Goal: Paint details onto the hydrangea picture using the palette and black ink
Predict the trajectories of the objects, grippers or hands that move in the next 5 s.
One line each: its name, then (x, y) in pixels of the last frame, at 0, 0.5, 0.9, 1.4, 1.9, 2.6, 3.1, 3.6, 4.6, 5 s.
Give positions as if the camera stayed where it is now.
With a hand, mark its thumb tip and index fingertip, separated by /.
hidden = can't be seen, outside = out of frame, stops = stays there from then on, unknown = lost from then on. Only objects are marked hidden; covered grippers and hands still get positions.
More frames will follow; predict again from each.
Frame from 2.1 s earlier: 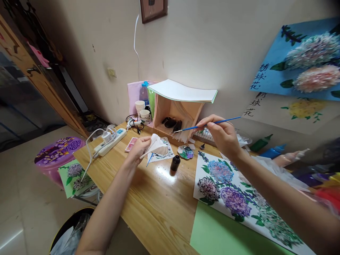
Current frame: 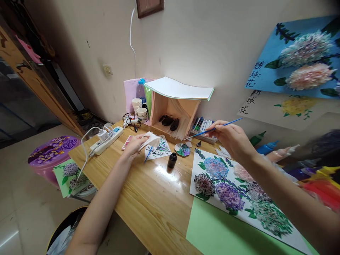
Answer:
thin blue paintbrush: (212, 129) (211, 138) (236, 158) (242, 174) (218, 169) (225, 168) (240, 161) (291, 152) (286, 171) (271, 172)
ink-stained white tissue: (150, 140) (159, 134) (162, 132) stops
small black ink bottle: (172, 161) (172, 161) (177, 159) (192, 155) (193, 157) (192, 158) (192, 158) (194, 156) (198, 152) (198, 152)
left hand: (152, 138)/(152, 137) (159, 135)/(159, 130) (179, 162)/(179, 158) (188, 157)/(192, 151) (188, 160)/(192, 153) (187, 160)/(191, 153) (188, 161)/(192, 154) (193, 159)/(192, 153) (198, 157)/(192, 153) (198, 157)/(192, 154)
right hand: (214, 126)/(209, 130) (210, 136)/(205, 138) (235, 160)/(223, 158) (238, 175)/(233, 172) (216, 169)/(212, 169) (223, 169)/(217, 169) (239, 160)/(232, 161) (292, 149)/(272, 150) (286, 169)/(278, 173) (274, 169)/(266, 173)

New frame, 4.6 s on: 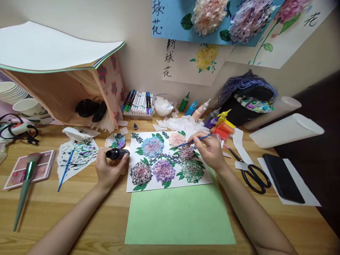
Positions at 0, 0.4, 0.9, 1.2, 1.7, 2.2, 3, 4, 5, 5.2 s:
thin blue paintbrush: (193, 141) (186, 143) (183, 144) stops
right hand: (193, 139)/(189, 144) (187, 141)/(183, 145) (185, 141)/(181, 146) (185, 141)/(181, 146) (187, 140)/(182, 144) (187, 140)/(182, 145) (188, 140)/(183, 144) (186, 143)/(183, 146) (185, 146)/(182, 148) (185, 147)/(182, 148)

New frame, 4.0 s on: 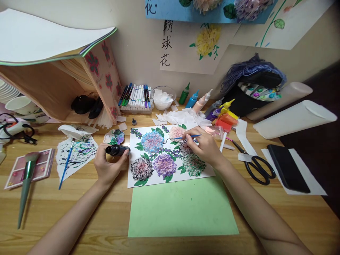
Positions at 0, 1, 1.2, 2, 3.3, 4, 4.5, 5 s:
thin blue paintbrush: (184, 137) (184, 138) (183, 139) (184, 142) (144, 169) (157, 161) (177, 150) (184, 135)
small black ink bottle: (116, 150) (116, 151) (116, 150) (117, 150) (125, 152) (124, 152) stops
left hand: (126, 151)/(115, 151) (126, 151)/(115, 152) (126, 150)/(115, 151) (126, 151)/(115, 151) (124, 153)/(121, 148) stops
right hand: (187, 136)/(183, 139) (186, 139)/(183, 141) (185, 140)/(182, 142) (184, 142)/(179, 143) (145, 170)/(132, 172) (161, 164)/(149, 165) (179, 149)/(169, 151) (186, 132)/(181, 138)

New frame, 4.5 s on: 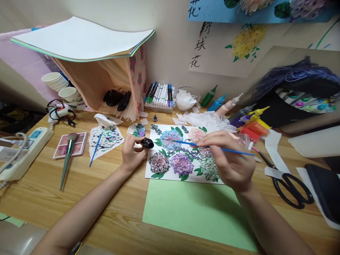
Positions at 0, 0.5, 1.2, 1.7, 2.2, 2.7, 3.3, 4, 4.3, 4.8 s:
thin blue paintbrush: (207, 147) (209, 136) (202, 138) stops
right hand: (209, 146)/(199, 147) (211, 133)/(206, 138) (205, 136)/(200, 140) (205, 136)/(201, 139) (206, 134)/(201, 137) (207, 133)/(202, 136) (206, 135)/(203, 138) stops

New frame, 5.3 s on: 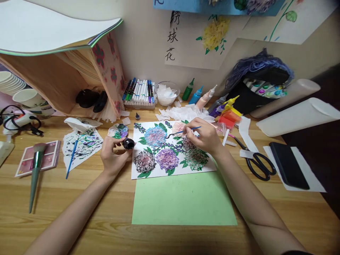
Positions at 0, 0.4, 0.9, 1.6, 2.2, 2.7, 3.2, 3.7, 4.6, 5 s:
thin blue paintbrush: (185, 131) (185, 132) (184, 132) (339, 122) hidden outside (249, 126) (278, 123) (225, 115) (212, 119)
small black ink bottle: (126, 145) (126, 144) (126, 144) (119, 143) (148, 136) (185, 127) (186, 129) (189, 131) (162, 113) (158, 111)
left hand: (131, 144)/(125, 141) (132, 144)/(125, 140) (131, 145)/(124, 141) (128, 143)/(120, 144) (157, 142)/(152, 129) (187, 135)/(189, 125) (182, 135)/(188, 123) (184, 137)/(190, 126) (166, 121)/(165, 111) (163, 117)/(160, 109)
right hand: (187, 129)/(185, 133) (186, 130)/(183, 134) (185, 131)/(182, 134) outside/(300, 126) unknown

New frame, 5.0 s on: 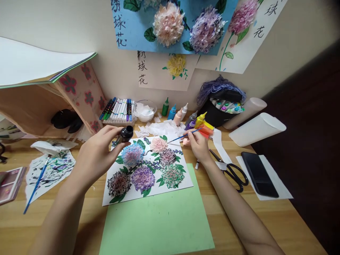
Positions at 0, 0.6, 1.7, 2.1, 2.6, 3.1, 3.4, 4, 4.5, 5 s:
thin blue paintbrush: (183, 136) (184, 135) (189, 135) (191, 134) (196, 134) (238, 175) (214, 171) (228, 177) (234, 178) (238, 179)
small black ink bottle: (125, 135) (125, 136) (128, 136) (128, 137) (128, 136) (91, 163) (69, 172) (74, 174) stops
left hand: (129, 141)/(128, 132) (129, 143)/(129, 132) (132, 144)/(130, 133) (131, 144)/(131, 133) (131, 144)/(130, 132) (103, 170)/(101, 160) (82, 175)/(80, 171) (88, 198)/(94, 190) (116, 172)/(114, 174) (111, 188)/(114, 180)
right hand: (189, 132)/(184, 135) (190, 132)/(185, 135) (192, 133)/(188, 137) (194, 132)/(190, 136) (197, 134)/(192, 136) (240, 179)/(231, 174) (219, 181)/(209, 174) (236, 186)/(224, 177) (240, 186)/(227, 178) (243, 185)/(230, 176)

